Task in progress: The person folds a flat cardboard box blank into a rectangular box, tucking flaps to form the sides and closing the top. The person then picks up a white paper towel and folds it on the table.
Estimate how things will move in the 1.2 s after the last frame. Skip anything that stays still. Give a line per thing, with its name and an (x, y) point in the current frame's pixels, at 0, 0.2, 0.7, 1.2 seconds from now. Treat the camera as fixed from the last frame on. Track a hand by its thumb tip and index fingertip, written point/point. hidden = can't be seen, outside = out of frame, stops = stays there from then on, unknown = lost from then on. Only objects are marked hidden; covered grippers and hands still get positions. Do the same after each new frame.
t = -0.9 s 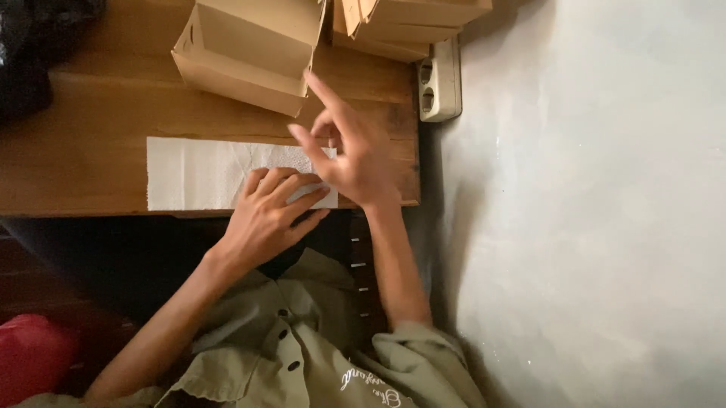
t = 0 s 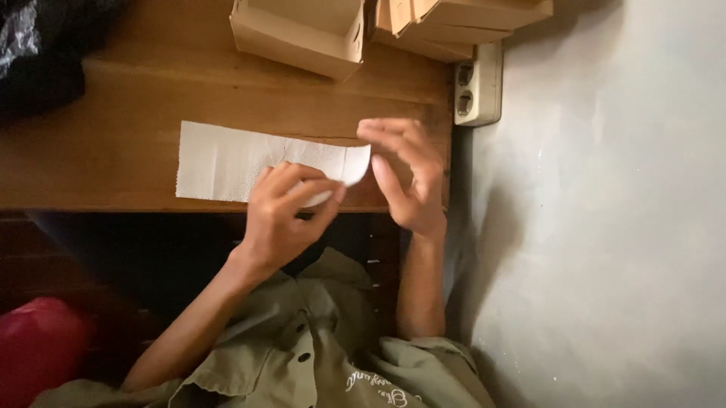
white paper towel: (267, 165) (257, 163) (221, 162) (209, 158)
left hand: (336, 192)/(337, 192) (313, 179)/(316, 179) (203, 186)/(189, 164) (193, 175)/(188, 165)
right hand: (372, 154)/(357, 129) (326, 174)/(315, 153) (218, 122)/(212, 118) (180, 107)/(174, 102)

